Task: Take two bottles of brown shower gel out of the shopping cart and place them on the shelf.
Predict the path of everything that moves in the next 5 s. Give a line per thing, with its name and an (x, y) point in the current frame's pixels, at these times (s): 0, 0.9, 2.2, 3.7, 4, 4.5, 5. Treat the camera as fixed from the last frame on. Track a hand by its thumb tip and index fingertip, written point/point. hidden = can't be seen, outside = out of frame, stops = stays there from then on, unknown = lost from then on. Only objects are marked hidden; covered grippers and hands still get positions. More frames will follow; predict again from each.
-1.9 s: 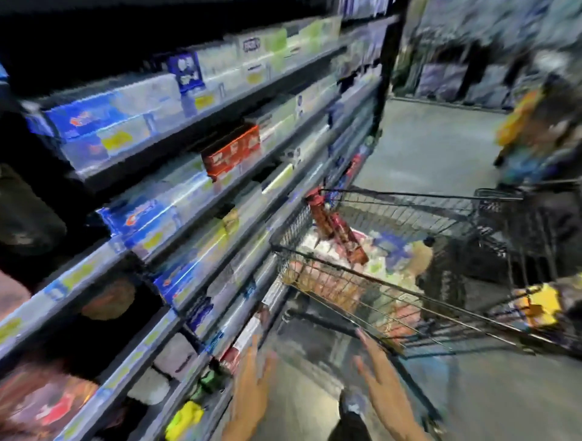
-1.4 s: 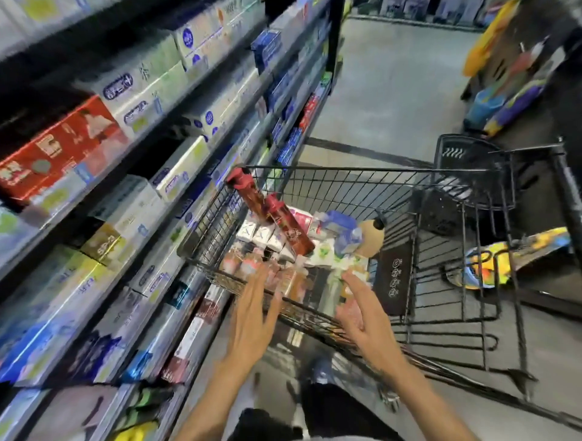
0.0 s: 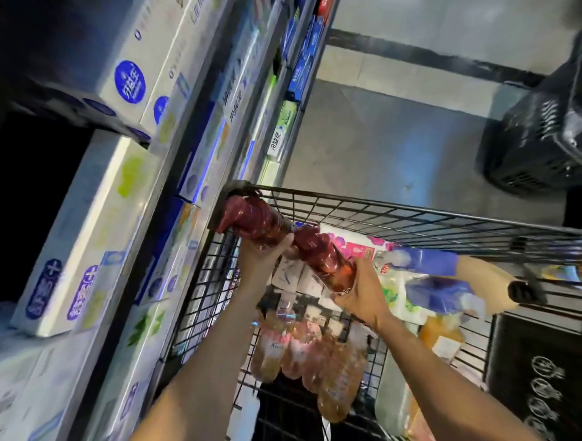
red-brown pump bottle of shower gel: (259, 223) outside hidden hidden hidden hidden outside
red-brown pump bottle of shower gel: (326, 260) outside hidden hidden hidden outside outside
left hand: (294, 238)/(273, 228) outside/(326, 381) unknown
right hand: (331, 296)/(348, 272) outside/(407, 395) unknown

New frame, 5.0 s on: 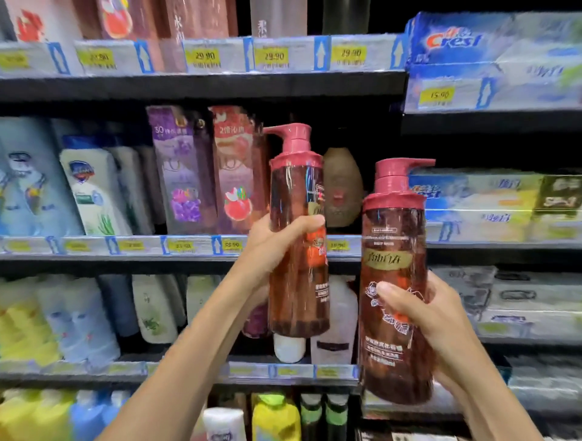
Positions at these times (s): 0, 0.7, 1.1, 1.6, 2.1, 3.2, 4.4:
red-brown pump bottle of shower gel: (298, 238) (315, 167) (305, 173) (303, 174) (296, 176) (286, 187) (286, 187)
red-brown pump bottle of shower gel: (396, 291) (403, 291) (401, 293) (381, 295) (370, 302) (372, 147) (311, 175)
left hand: (324, 225)/(316, 222) (335, 188)/(311, 146) (325, 181)/(293, 169) (321, 198)/(285, 191) (298, 196)/(271, 177) (274, 262)/(278, 246) (268, 266)/(278, 248)
right hand: (381, 299)/(375, 274) (395, 299)/(381, 274) (396, 307)/(376, 277) (370, 303)/(365, 283) (355, 310)/(351, 284) (329, 174)/(372, 145) (291, 206)/(322, 191)

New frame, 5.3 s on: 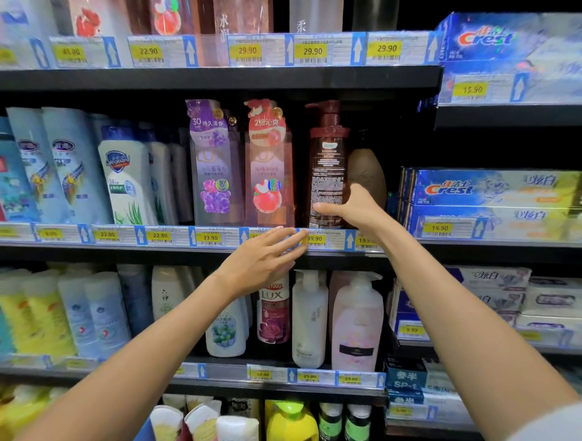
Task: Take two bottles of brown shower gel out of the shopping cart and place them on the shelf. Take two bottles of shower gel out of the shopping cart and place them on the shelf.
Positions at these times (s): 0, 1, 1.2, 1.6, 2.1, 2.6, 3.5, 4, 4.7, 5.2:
left hand: (293, 261)/(304, 244) (293, 260)/(304, 243) (293, 260)/(304, 244) (294, 259)/(304, 243) (287, 261)/(303, 242) (286, 262)/(302, 243) (286, 257)/(285, 250) outside/(391, 423) unknown
right hand: (311, 205)/(332, 191) (320, 209)/(337, 193) (307, 206)/(337, 195) (310, 206)/(344, 189) (306, 208)/(333, 193) (309, 209)/(333, 193) (362, 242)/(362, 228) unknown

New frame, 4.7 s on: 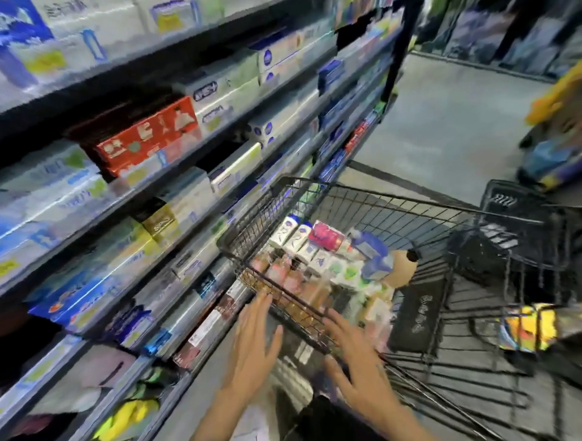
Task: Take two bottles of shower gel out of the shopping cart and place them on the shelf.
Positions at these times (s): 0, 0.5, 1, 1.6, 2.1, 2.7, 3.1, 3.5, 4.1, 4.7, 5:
amber shower gel bottle with pale pink pump: (314, 296) (314, 296) (314, 296) (314, 301) (305, 283) (309, 273) (310, 237) (297, 197) (175, 220) outside outside
pale green pump bottle of shower gel: (352, 309) (352, 309) (352, 309) (352, 307) (338, 309) (346, 300) (349, 254) (347, 196) (243, 188) outside outside
left hand: (279, 322)/(269, 291) (324, 264)/(320, 245) (321, 294)/(320, 291) (322, 312)/(304, 290) (316, 291)/(306, 286) (318, 271)/(313, 279) (320, 235)/(318, 247) (307, 200)/(305, 197) (202, 224)/(173, 203) outside outside
right hand: (323, 352)/(322, 317) (388, 299)/(394, 289) (345, 317)/(348, 324) (344, 328)/(356, 328) (329, 315)/(341, 325) (340, 299)/(344, 306) (337, 255)/(347, 258) (338, 202)/(343, 195) (234, 210)/(229, 178) outside outside

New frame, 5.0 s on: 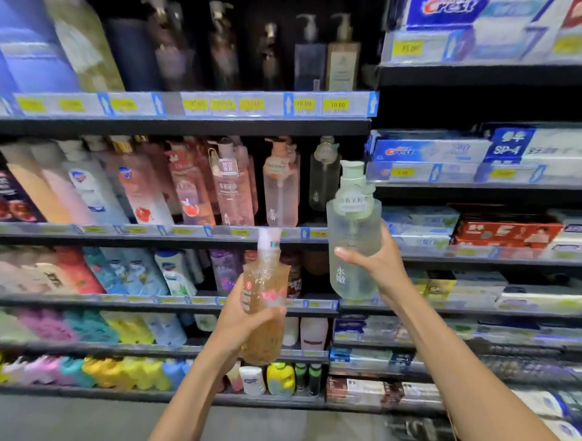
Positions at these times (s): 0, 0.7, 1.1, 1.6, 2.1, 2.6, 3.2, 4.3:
amber shower gel bottle with pale pink pump: (264, 305) (280, 262) (275, 261) (275, 262) (273, 253) (231, 190) (150, 32) (205, 61)
pale green pump bottle of shower gel: (354, 236) (325, 184) (324, 189) (326, 189) (327, 188) (324, 200) stops
left hand: (287, 310)/(270, 273) (295, 268)/(285, 245) (289, 269)/(281, 243) (288, 272)/(281, 245) (288, 261)/(279, 235) (248, 192)/(235, 164) (160, 10)/(152, 15) (217, 60)/(210, 62)
right hand: (333, 255)/(354, 218) (311, 202)/(331, 176) (310, 201)/(334, 182) (315, 203)/(333, 183) (320, 203)/(338, 185) (269, 111)/(266, 90) (239, 109)/(232, 102) (242, 122)/(231, 102)

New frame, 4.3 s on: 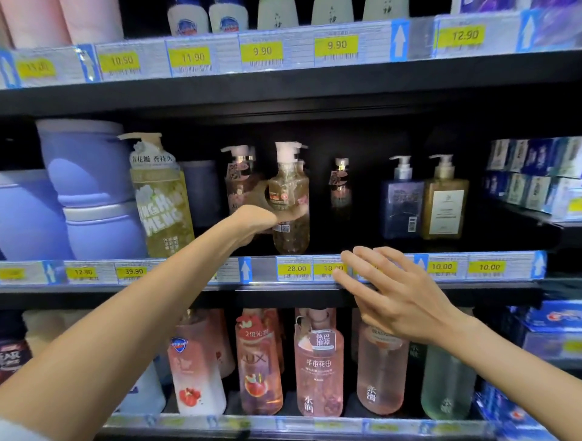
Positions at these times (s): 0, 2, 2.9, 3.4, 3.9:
right hand: (355, 288)/(341, 264) (355, 289)/(341, 264) (378, 293)/(361, 264) unknown

